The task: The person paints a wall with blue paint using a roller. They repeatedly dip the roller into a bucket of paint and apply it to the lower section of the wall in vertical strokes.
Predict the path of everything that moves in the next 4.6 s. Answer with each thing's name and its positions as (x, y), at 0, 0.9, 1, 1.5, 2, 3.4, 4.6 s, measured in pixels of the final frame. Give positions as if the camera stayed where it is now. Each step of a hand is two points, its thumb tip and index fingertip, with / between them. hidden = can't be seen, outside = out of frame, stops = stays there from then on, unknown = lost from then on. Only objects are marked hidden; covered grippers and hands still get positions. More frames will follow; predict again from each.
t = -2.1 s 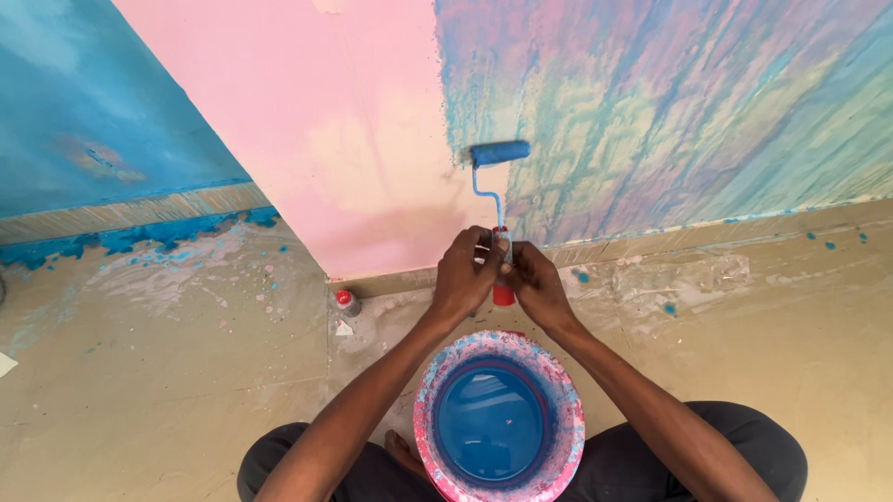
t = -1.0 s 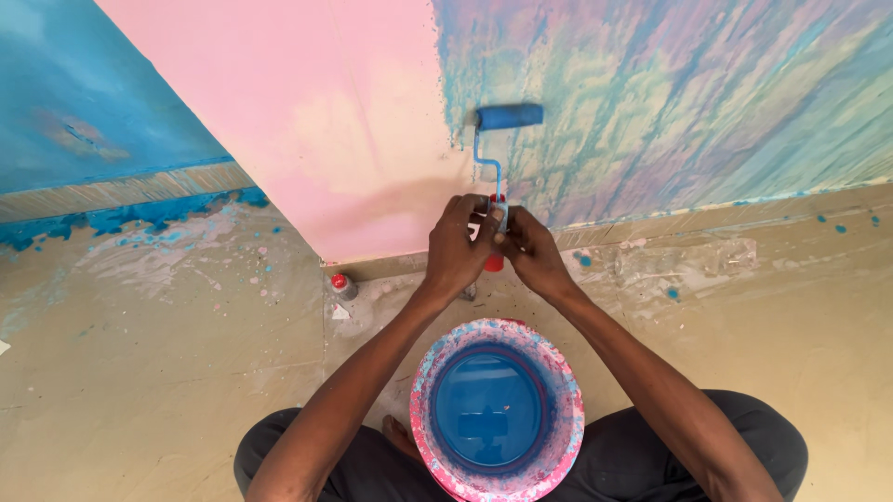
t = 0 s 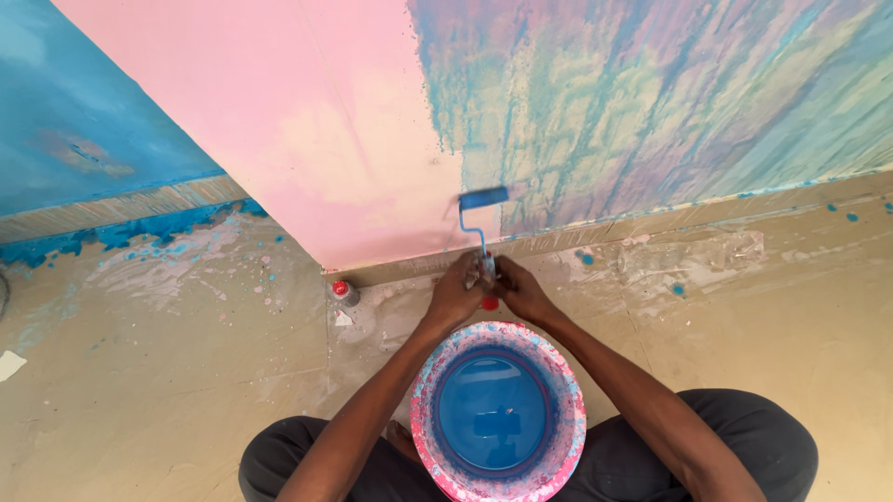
small blue paint roller with red handle: (484, 247) (470, 223) (467, 218) (467, 229) (469, 265) (434, 257) (430, 260)
left hand: (492, 275)/(481, 243) (464, 272)/(467, 235) (462, 268)/(463, 232) (465, 269)/(467, 241) (465, 298)/(474, 283) (432, 277)/(438, 271) (432, 287)/(436, 277)
right hand: (480, 281)/(472, 261) (469, 264)/(464, 244) (467, 259)/(463, 240) (467, 266)/(464, 247) (469, 304)/(467, 295) (428, 292)/(426, 283) (434, 297)/(425, 290)

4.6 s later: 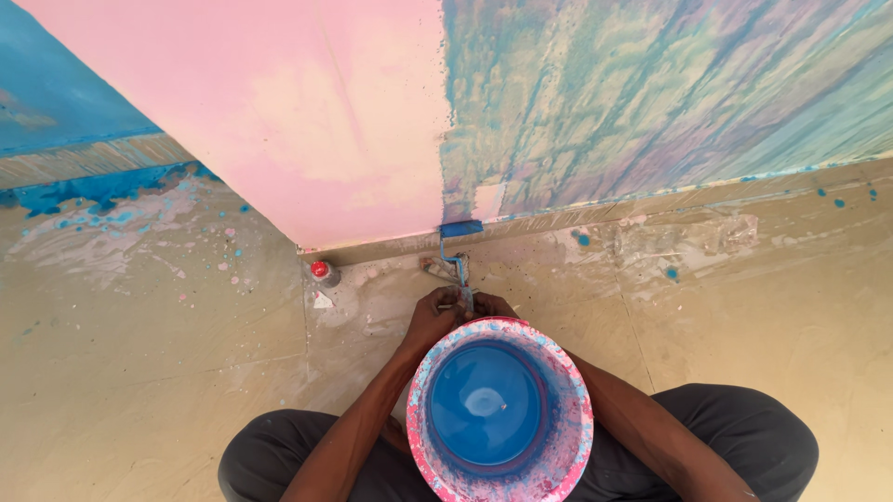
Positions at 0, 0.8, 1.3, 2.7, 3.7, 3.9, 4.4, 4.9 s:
small blue paint roller with red handle: (463, 271) (462, 243) (470, 233) (474, 247) (481, 243) (484, 223) (477, 234) (474, 261)
left hand: (465, 303)/(466, 287) (460, 274)/(463, 256) (464, 267)/(468, 246) (472, 274)/(478, 258) (476, 268)/(484, 252) (473, 259)/(481, 233) (470, 260)/(479, 245) (471, 282)/(481, 271)
right hand: (471, 319)/(458, 307) (457, 279)/(453, 261) (470, 273)/(467, 258) (470, 281)/(468, 271) (476, 274)/(480, 267) (484, 259)/(486, 244) (477, 267)/(479, 254) (470, 289)/(473, 285)

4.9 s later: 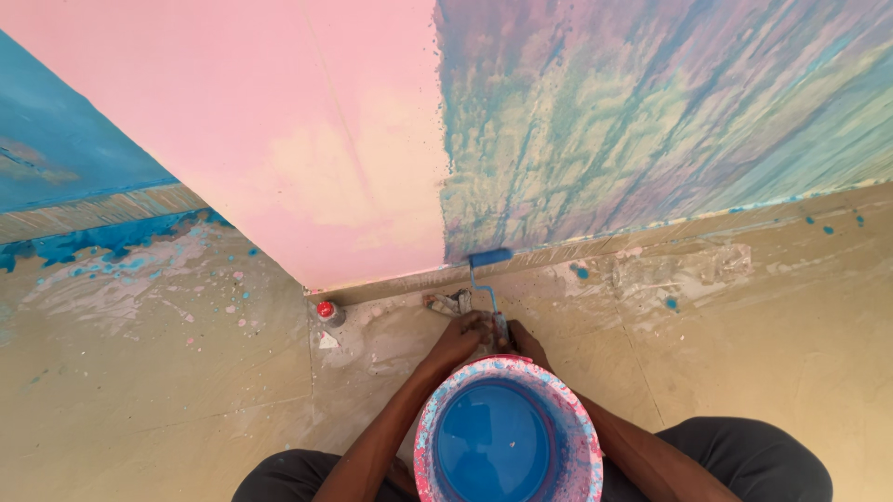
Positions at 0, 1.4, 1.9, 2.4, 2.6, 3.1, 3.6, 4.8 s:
small blue paint roller with red handle: (495, 303) (507, 316) (638, 327) outside outside outside outside outside
pink paint-splattered bucket of blue paint: (508, 442) (508, 442) (508, 442) (505, 457) (506, 464) (484, 478) (447, 464) (447, 490)
left hand: (494, 324)/(502, 312) (508, 346)/(520, 324) (458, 389)/(478, 399) outside outside outside outside outside
right hand: (493, 331)/(495, 326) (502, 348)/(503, 350) (615, 374)/(611, 358) outside outside outside outside outside

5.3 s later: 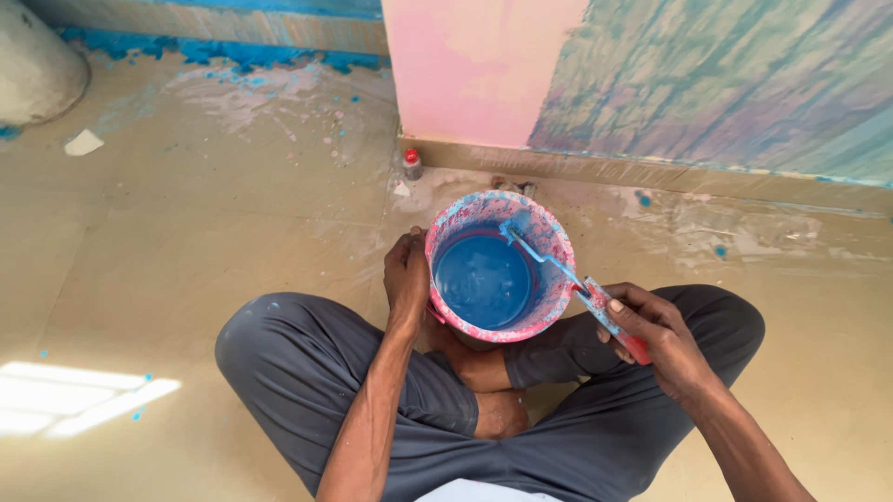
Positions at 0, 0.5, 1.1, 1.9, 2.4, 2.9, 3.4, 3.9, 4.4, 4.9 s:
small blue paint roller with red handle: (573, 282) (559, 285) (492, 247) (413, 226) (474, 225) (483, 215) (466, 195) (465, 65) outside outside
pink paint-splattered bucket of blue paint: (500, 268) (488, 262) (453, 254) (396, 261) (421, 232) stops
left hand: (415, 231)/(436, 238) (401, 223)/(421, 234) (350, 211)/(362, 220) (295, 222)/(305, 236) (338, 209)/(317, 190) (435, 214)/(439, 219) (439, 227)/(436, 221) (470, 86)/(465, 70) (512, 26)/outside outside
right hand: (613, 302)/(591, 302) (597, 301)/(572, 306) (515, 279)/(528, 252) (431, 261)/(443, 232) (494, 254)/(497, 223) (501, 238)/(502, 224) (488, 225)/(481, 208) (478, 118)/(471, 98) (506, 57)/(504, 49) outside

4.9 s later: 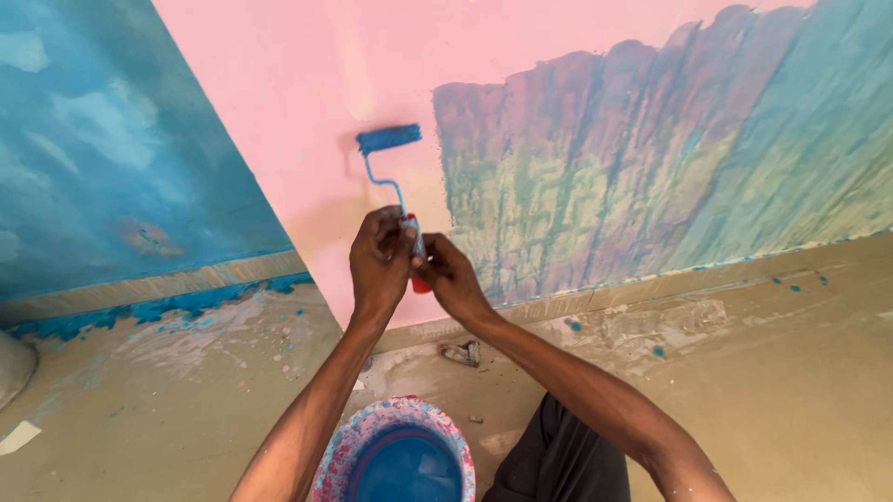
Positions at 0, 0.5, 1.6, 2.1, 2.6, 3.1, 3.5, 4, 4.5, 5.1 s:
small blue paint roller with red handle: (403, 209) (406, 174) (411, 172) (419, 236) (423, 273) (430, 196) (430, 245) (425, 274) (402, 197) (410, 252)
left hand: (411, 231)/(400, 212) (410, 194)/(403, 176) (414, 192)/(404, 177) (419, 247)/(413, 241) (427, 282)/(419, 279) (428, 215)/(418, 206) (431, 261)/(426, 255) (427, 285)/(420, 280) (404, 219)/(394, 209) (411, 270)/(405, 262)
right hand: (411, 256)/(409, 246) (409, 223)/(402, 209) (419, 230)/(411, 220) (424, 280)/(418, 268) (426, 308)/(421, 296) (437, 250)/(432, 230) (437, 288)/(434, 271) (424, 311)/(423, 304) (410, 250)/(408, 238) (418, 294)/(417, 281)

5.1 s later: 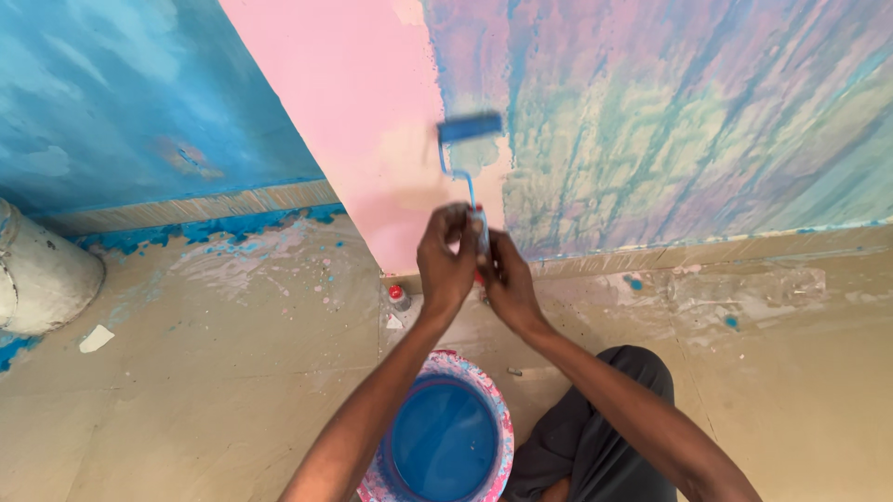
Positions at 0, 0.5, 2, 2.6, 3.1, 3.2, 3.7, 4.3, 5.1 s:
small blue paint roller with red handle: (473, 199) (484, 245) (480, 212) (474, 232) (477, 266) (476, 257) (478, 283) (473, 268) (470, 272)
left hand: (474, 224)/(467, 213) (486, 262)/(479, 254) (478, 238)/(471, 237) (474, 254)/(468, 244) (482, 282)/(475, 274) (479, 273)/(473, 265) (480, 302)/(472, 292) (483, 299)/(467, 270) (476, 306)/(467, 281)
right hand: (480, 253)/(479, 236) (487, 285)/(483, 273) (484, 264)/(490, 259) (480, 278)/(487, 274) (479, 304)/(483, 301) (479, 298)/(483, 293) (479, 316)/(484, 316) (480, 300)/(485, 303) (477, 305)/(481, 308)

